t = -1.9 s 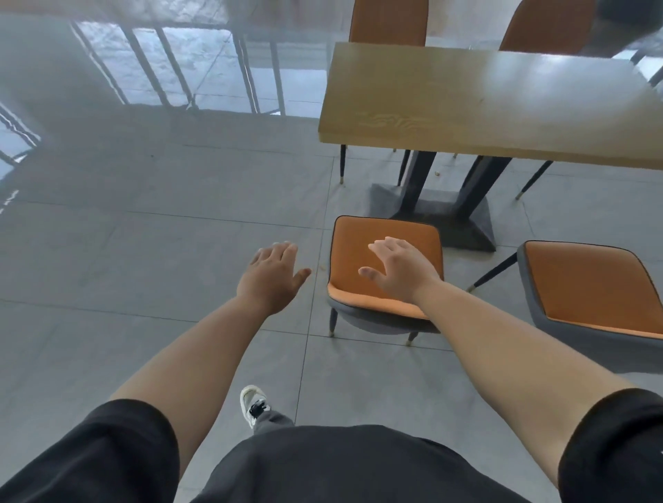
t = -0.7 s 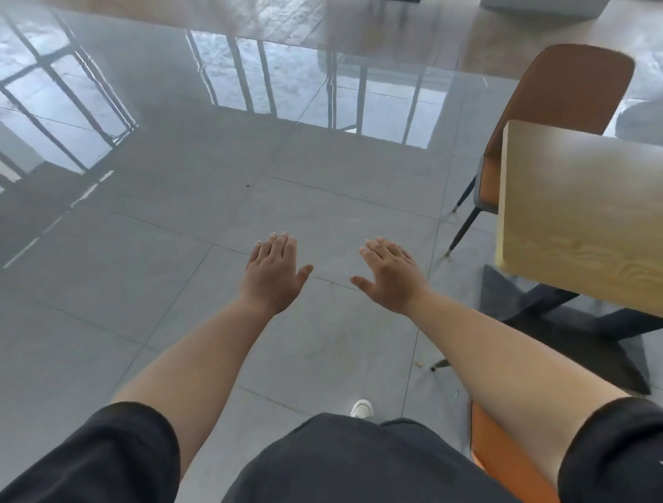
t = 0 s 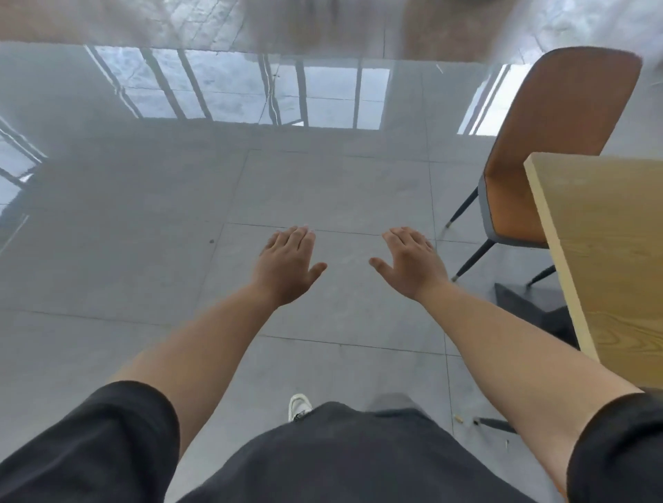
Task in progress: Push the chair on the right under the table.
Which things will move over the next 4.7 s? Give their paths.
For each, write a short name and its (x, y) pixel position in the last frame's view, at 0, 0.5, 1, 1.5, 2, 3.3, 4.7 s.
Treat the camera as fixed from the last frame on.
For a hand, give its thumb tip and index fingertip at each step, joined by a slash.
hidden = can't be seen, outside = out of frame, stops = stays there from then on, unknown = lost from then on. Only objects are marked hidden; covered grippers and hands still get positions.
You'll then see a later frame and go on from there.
orange and grey chair: (521, 166) (521, 166) (521, 166) (521, 166) (521, 166) (545, 175) (534, 130)
left hand: (321, 262)/(307, 230) (360, 140)/(355, 119) (400, 63)/(402, 47) (433, 18)/(443, 9) (519, 1)/outside (604, 55)/(613, 75) (578, 19)/(587, 25)
right hand: (373, 259)/(388, 232) (396, 147)/(413, 135) (429, 73)/(448, 69) (460, 28)/(479, 31) (539, 15)/(559, 22) (592, 52)/(584, 63) (568, 10)/(552, 25)

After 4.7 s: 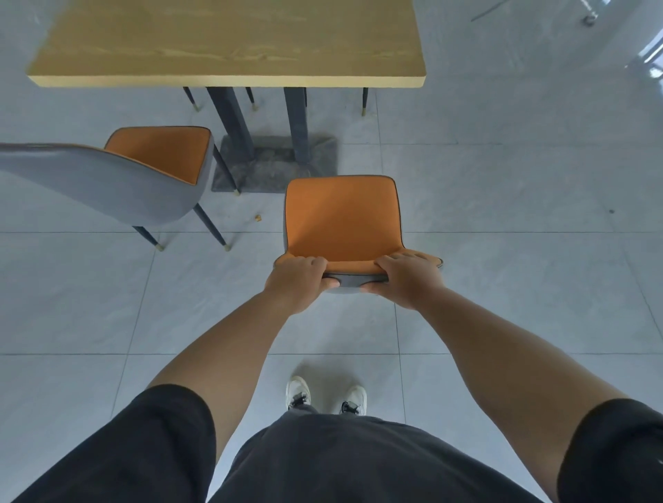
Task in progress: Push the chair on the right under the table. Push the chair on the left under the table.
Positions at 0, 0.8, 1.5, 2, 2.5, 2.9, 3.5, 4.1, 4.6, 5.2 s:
orange and grey chair: (345, 230) (344, 249) (344, 248) (345, 242) (344, 236) stops
left hand: (336, 277)/(315, 276) (331, 308)/(309, 305) (331, 307)/(312, 304) (330, 295)/(313, 292) (330, 284)/(313, 280) (216, 270)/(206, 245) outside outside outside outside
right hand: (362, 285)/(380, 275) (359, 319)/(377, 304) (359, 317)/(375, 302) (361, 305)/(373, 293) (358, 295)/(372, 277) (273, 265)/(294, 242) (67, 231)/(99, 205) (9, 158)/(37, 138) (17, 161)/(51, 137) (17, 158)/(49, 156)

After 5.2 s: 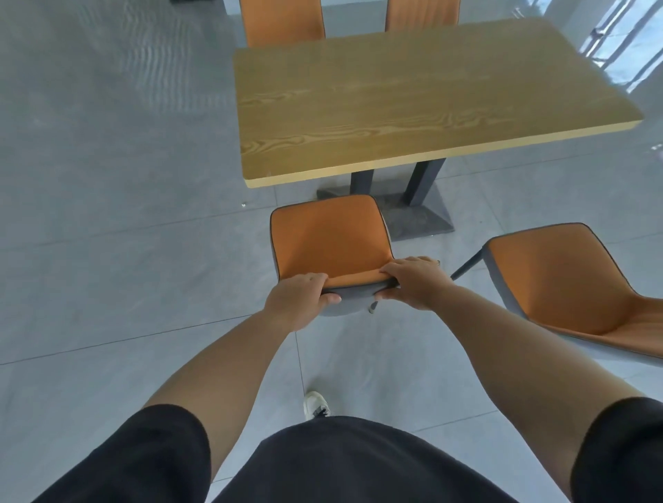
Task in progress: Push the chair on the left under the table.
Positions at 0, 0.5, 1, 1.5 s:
orange and grey chair: (331, 251) (345, 283) (360, 316) (362, 320)
left hand: (338, 293)/(322, 292) (362, 356)/(347, 353) (388, 428)/(373, 425) (393, 439)/(376, 434)
right hand: (373, 294)/(382, 280) (405, 361)/(419, 350) (442, 440)/(455, 420) (448, 449)/(453, 423)

